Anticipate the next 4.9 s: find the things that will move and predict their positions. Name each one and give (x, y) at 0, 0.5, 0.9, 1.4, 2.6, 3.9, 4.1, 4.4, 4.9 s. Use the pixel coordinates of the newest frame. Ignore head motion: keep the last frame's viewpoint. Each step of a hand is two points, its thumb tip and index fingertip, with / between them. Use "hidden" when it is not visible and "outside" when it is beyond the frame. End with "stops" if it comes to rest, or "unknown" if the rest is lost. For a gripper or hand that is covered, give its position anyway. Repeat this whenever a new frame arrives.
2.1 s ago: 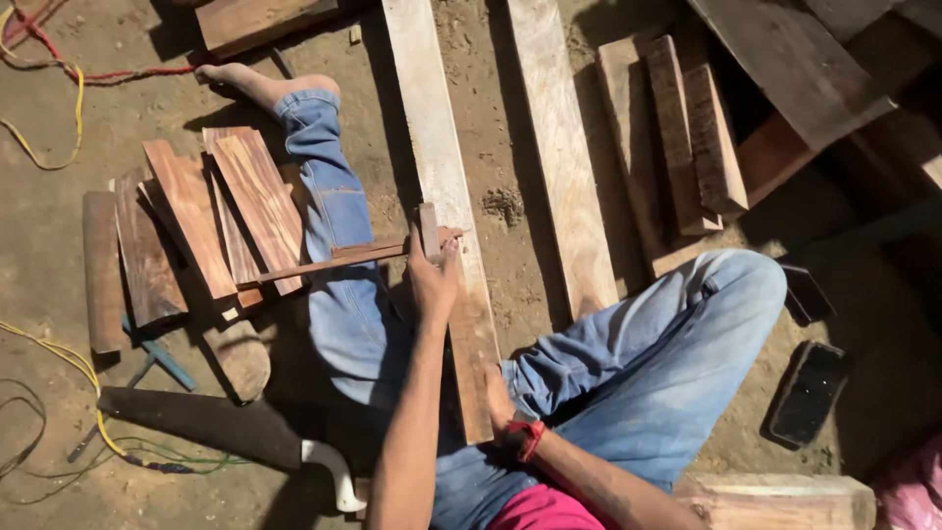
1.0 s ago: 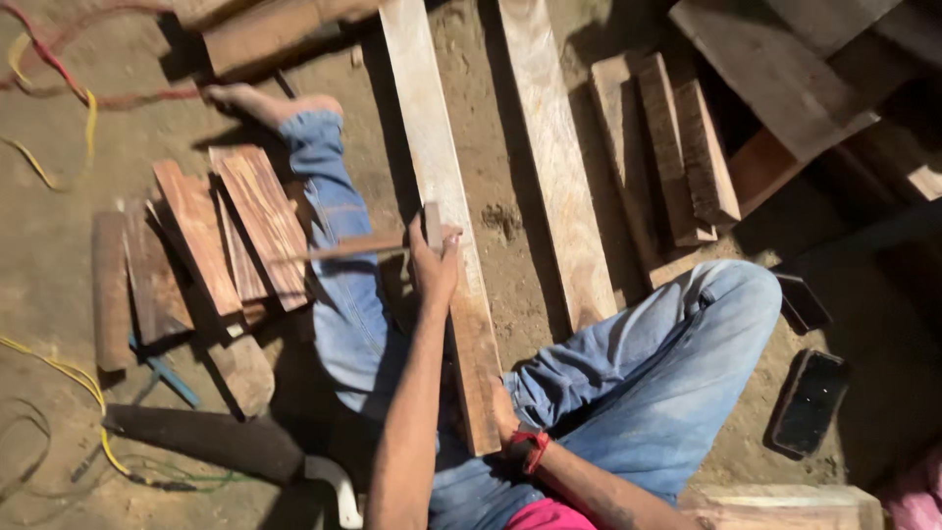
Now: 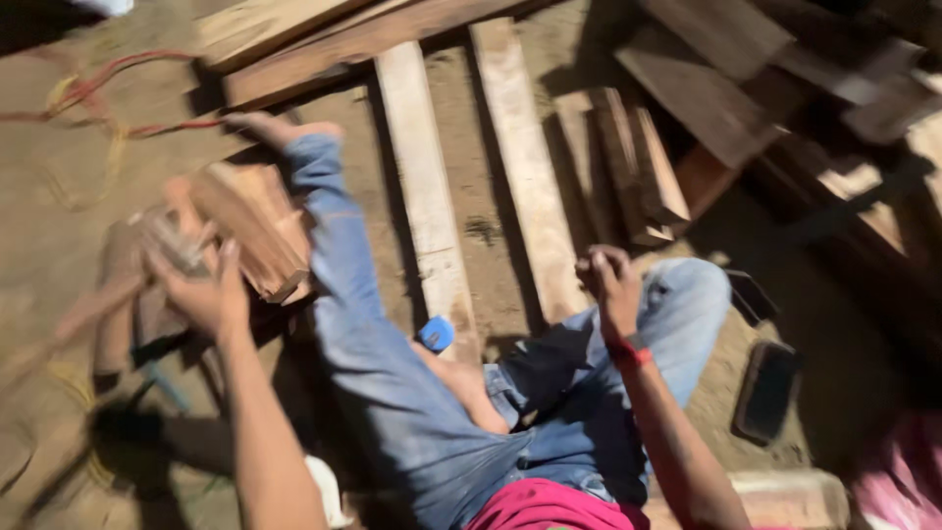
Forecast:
wooden marking gauge: (169, 250) (328, 321) (327, 322) (325, 323) (424, 340) (421, 416) (422, 402) (423, 384) (426, 398)
reddish-brown wooden block: (658, 166) (648, 170) (681, 214) (530, 258) (491, 351) (443, 324) (443, 325) (444, 323) (439, 306)
wide dark wooden board: (699, 96) (699, 96) (704, 98) (663, 153) stops
left hand: (242, 247)/(191, 233) (360, 321)/(307, 307) (358, 321)/(305, 308) (356, 320)/(302, 310) (445, 411)/(413, 313) (455, 420)/(421, 403) (452, 395)/(419, 365) (455, 383)/(422, 356) (460, 393)/(426, 363)
right hand: (597, 256)/(591, 252) (624, 193)/(674, 162) (688, 262)/(691, 237) (587, 311)/(530, 310) (555, 372)/(525, 318) (466, 351)/(443, 364) (465, 354)/(442, 363) (463, 347)/(438, 356) (459, 327)/(438, 336)

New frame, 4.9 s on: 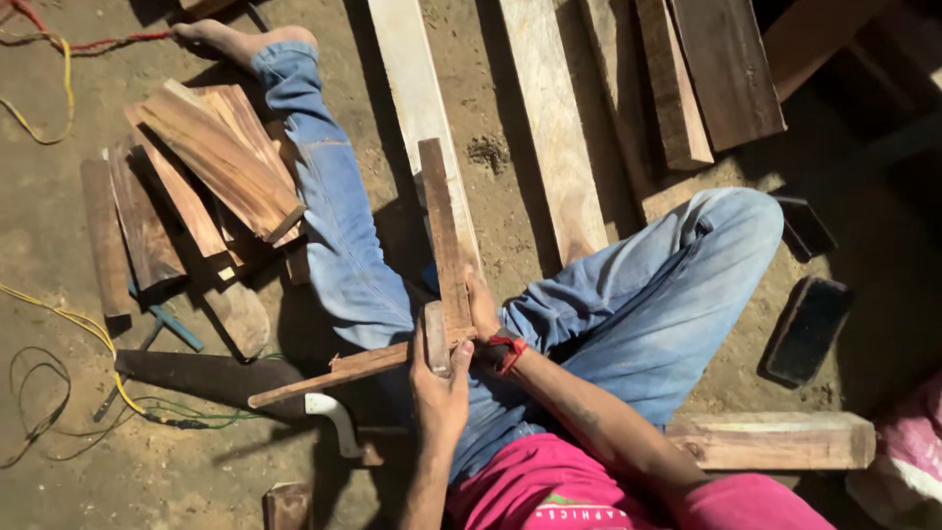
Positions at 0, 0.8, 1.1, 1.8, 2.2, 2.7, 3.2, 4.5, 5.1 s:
wooden marking gauge: (431, 342) (420, 250) (431, 328) (442, 338) (417, 266) (427, 298) (422, 233) (423, 206) (437, 249)
reddish-brown wooden block: (445, 238) (448, 232) (449, 237) (455, 235) (452, 278) (468, 312) (473, 328) (467, 325) (471, 334)
left hand: (467, 337)/(431, 305) (453, 253)/(413, 218) (463, 323)/(428, 293) (469, 342)/(428, 314) (463, 278)/(404, 253) (461, 305)/(429, 287) (453, 232)/(425, 215) (458, 203)/(419, 182) (467, 262)/(437, 237)
right hand: (467, 259)/(445, 269) (465, 252)/(439, 256) (464, 259)/(434, 267) (473, 251)/(445, 272) (473, 298)/(446, 309) (474, 264)/(454, 280) (474, 274)/(450, 286) (472, 266)/(446, 278) (473, 279)/(451, 283)

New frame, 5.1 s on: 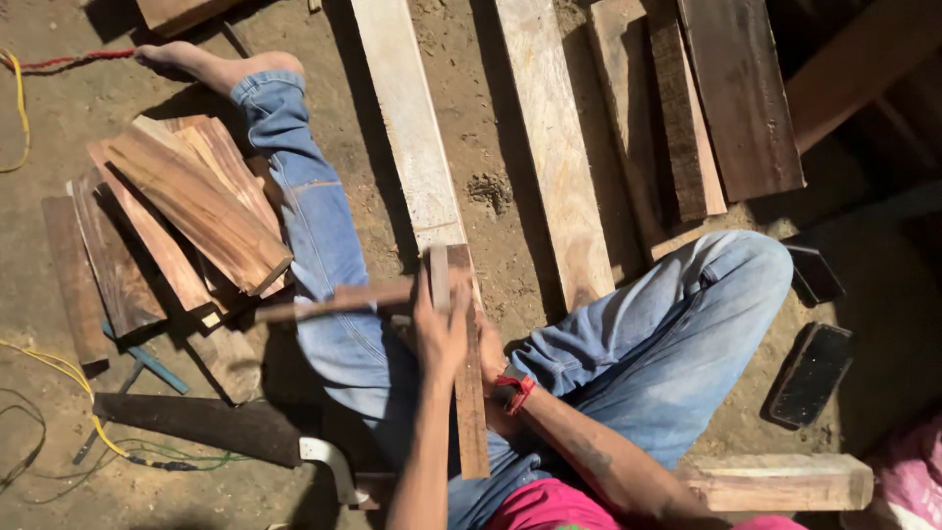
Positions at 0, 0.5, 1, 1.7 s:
wooden marking gauge: (434, 284) (432, 246) (436, 295) (442, 340)
left hand: (466, 299)/(433, 270) (464, 253)/(428, 221) (468, 299)/(436, 268) (472, 340)/(436, 304)

